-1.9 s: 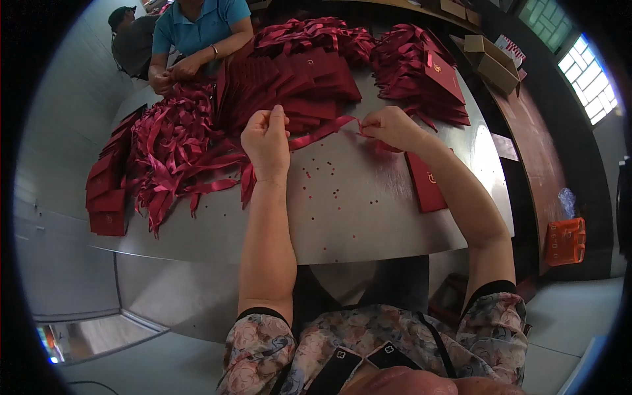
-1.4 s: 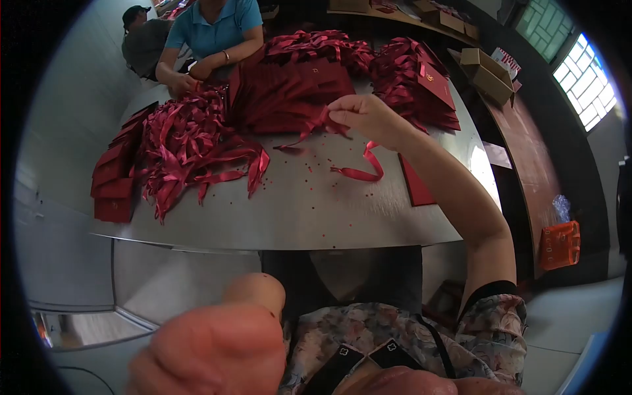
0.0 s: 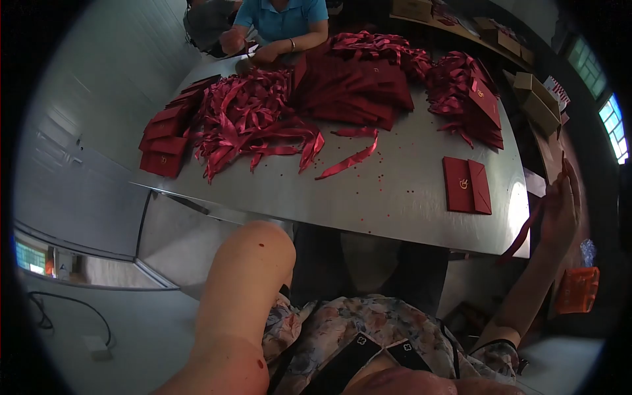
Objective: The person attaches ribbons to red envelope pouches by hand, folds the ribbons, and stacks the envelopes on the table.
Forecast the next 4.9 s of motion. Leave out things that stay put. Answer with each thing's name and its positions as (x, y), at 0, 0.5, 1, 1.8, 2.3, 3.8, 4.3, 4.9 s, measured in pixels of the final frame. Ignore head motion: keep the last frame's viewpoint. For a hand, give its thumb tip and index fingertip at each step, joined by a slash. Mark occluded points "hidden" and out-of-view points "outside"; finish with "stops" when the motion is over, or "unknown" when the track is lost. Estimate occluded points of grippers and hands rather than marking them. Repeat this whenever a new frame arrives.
red paper pouch with gold logo: (467, 186) (467, 186) (467, 186) (440, 190) (430, 193) (434, 148) (440, 157) (440, 158)
red satin ribbon: (525, 230) (511, 233) (492, 231) (490, 246) (490, 246) (491, 180) stops
left hand: (151, 388)/(132, 357) outside (151, 374)/(146, 351) (126, 352)/(120, 326) (394, 160)/(396, 164) (413, 127)/(413, 127) (423, 140)/(422, 137) (423, 140)/(424, 138)
right hand: (567, 179)/(564, 160) (544, 213)/(543, 199) (514, 207)/(511, 198) (455, 219)/(453, 210) (444, 220)/(442, 209) (432, 145)/(432, 139) (434, 145)/(435, 141) (441, 142)/(440, 140)

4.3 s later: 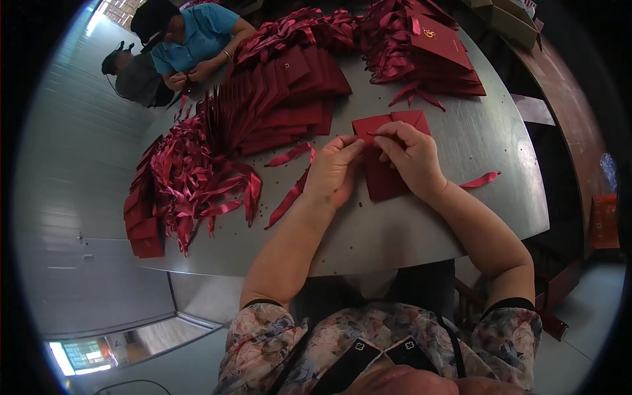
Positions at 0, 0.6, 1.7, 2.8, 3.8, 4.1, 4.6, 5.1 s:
red paper pouch with gold logo: (391, 156) (390, 157) (394, 157) (398, 178) (390, 168) (391, 166) (395, 171) (399, 173)
left hand: (362, 140)/(362, 134) (362, 140)/(365, 133) (361, 141)/(362, 133) (372, 155)/(371, 148) (359, 139)/(364, 136) (359, 138)/(366, 134) (366, 147)/(369, 140) (369, 151)/(371, 138)
right hand: (379, 142)/(378, 135) (387, 132)/(384, 131) (383, 141)/(384, 139) (390, 167)/(387, 159) (384, 141)/(387, 140) (382, 141)/(387, 140) (381, 150)/(387, 149) (381, 146)/(378, 141)

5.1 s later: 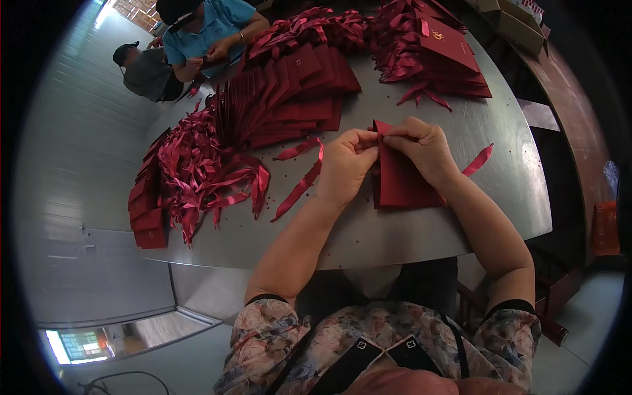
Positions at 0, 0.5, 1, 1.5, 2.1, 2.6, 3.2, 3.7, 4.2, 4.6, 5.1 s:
red paper pouch with gold logo: (406, 170) (402, 169) (407, 173) (400, 165) (394, 158) (404, 155) (393, 151) (400, 152) (398, 155) (394, 146) (401, 134)
red satin ribbon: (470, 169) (469, 168) (469, 166) (403, 136) (401, 115) (392, 127) (396, 125) (402, 127) (396, 126) (399, 113) (413, 111)
left hand: (378, 146)/(380, 133) (374, 144)/(373, 134) (359, 149)/(357, 147) (338, 141)/(333, 142) (335, 141)/(333, 141) (372, 169)/(357, 170) (361, 156)/(355, 153) (366, 151)/(364, 149) (374, 157)/(378, 157) (375, 146)/(375, 143) (378, 152)/(381, 147)
right hand: (389, 142)/(387, 138) (389, 141)/(384, 133) (389, 164)/(382, 138) (427, 154)/(415, 126) (484, 96)/(479, 80) (420, 129)/(422, 122) (395, 162)/(391, 157) (396, 168)/(393, 165) (397, 167)/(394, 164) (394, 152)/(391, 147) (399, 154)/(401, 150)

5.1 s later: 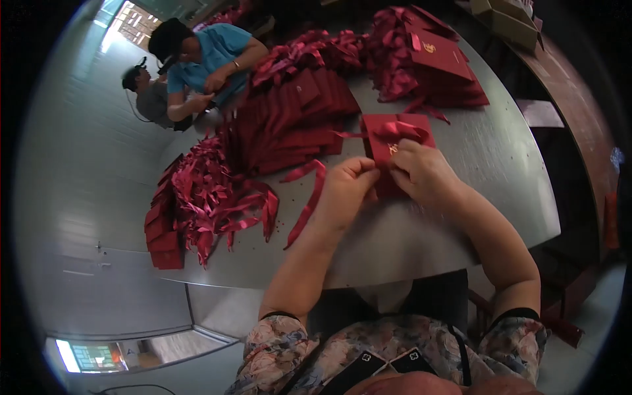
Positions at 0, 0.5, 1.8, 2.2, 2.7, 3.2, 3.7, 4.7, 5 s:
red paper pouch with gold logo: (397, 154) (412, 151) (412, 162) (406, 163) (397, 158) (391, 157) stops
red satin ribbon: (407, 129) (415, 134) (422, 137) (411, 129) (403, 139) (398, 143) (393, 147) (351, 163) (334, 158)
left hand: (377, 173)/(379, 168) (383, 174)/(384, 173) (387, 185)/(397, 178) (386, 180)/(392, 174) (376, 179)/(382, 176) (341, 173)/(340, 172) (343, 164)/(343, 162) (309, 166)/(308, 167) (305, 165)/(303, 165)
right hand: (396, 174)/(397, 169) (395, 189)/(390, 179) (427, 123)/(439, 131) (414, 134)/(416, 129) (414, 122)/(409, 119) (407, 128)/(401, 123) (411, 127)/(402, 125) (401, 138)/(396, 133) (391, 197)/(375, 159)

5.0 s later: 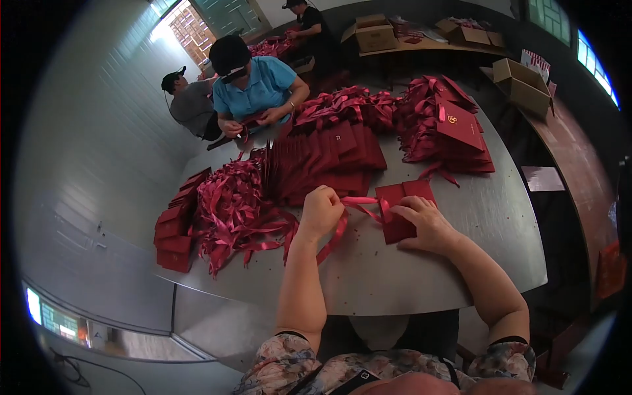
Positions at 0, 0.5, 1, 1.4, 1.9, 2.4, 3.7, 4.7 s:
red paper pouch with gold logo: (407, 210) (386, 200) (407, 199) (422, 244) (423, 242) (423, 242) (409, 234) (400, 232)
red satin ribbon: (363, 202) (353, 202) (361, 200) (369, 234) (361, 234) (352, 235) (367, 241) hidden
red satin ribbon: (339, 229) (339, 229) (339, 229) (339, 229) (339, 229) (351, 178) (477, 209) (441, 207)
left hand: (336, 205)/(334, 205) (334, 201)/(335, 200) (342, 211)/(345, 208) (353, 231)/(351, 233) (319, 181)/(319, 188) (269, 180)/(280, 183) (386, 220)/(387, 214) (377, 205)/(382, 205)
right hand: (404, 242)/(396, 209) (418, 213)/(416, 197) (420, 208)/(421, 187) (427, 215)/(426, 197) (355, 230)/(350, 224) (361, 180)/(360, 180) (415, 188)/(415, 187) (395, 221)/(393, 215)

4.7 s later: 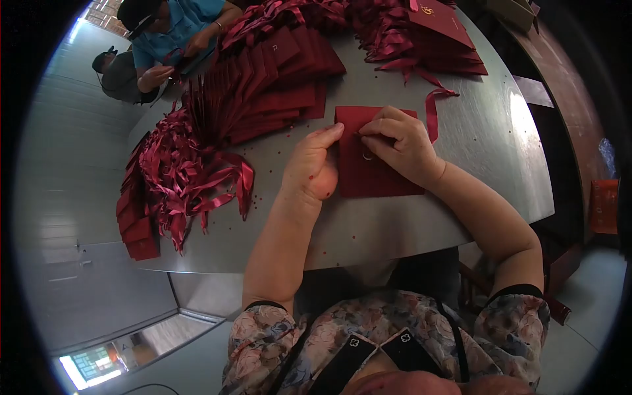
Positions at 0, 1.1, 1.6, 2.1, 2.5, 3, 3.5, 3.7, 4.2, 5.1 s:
red paper pouch with gold logo: (378, 153) (382, 153) (386, 151) (389, 157) (399, 159) (397, 167) (383, 151) (385, 151) (376, 133) (371, 131)
red satin ribbon: hidden hidden hidden hidden hidden (339, 190) (321, 173) (325, 171) hidden hidden
red satin ribbon: (432, 117) (436, 116) (438, 117) (439, 122) (442, 123) (445, 130) (399, 120) (388, 114) (372, 93) (363, 95)
left hand: (340, 121)/(347, 120) (347, 121)/(355, 115) (354, 127)/(354, 119) (359, 131)/(360, 125) (360, 131)/(367, 122) (350, 144)/(351, 140) (303, 129)/(302, 129) (306, 123)/(303, 128) (343, 136)/(340, 140) (337, 138)/(336, 117)
right hand: (370, 140)/(365, 133) (373, 129)/(371, 126) (375, 128)/(377, 125) (377, 137)/(381, 134) (377, 130)/(382, 126) (375, 159)/(378, 139) (438, 129)/(433, 105) (445, 107)/(448, 98) (440, 80)/(425, 59) (379, 134)/(372, 126)

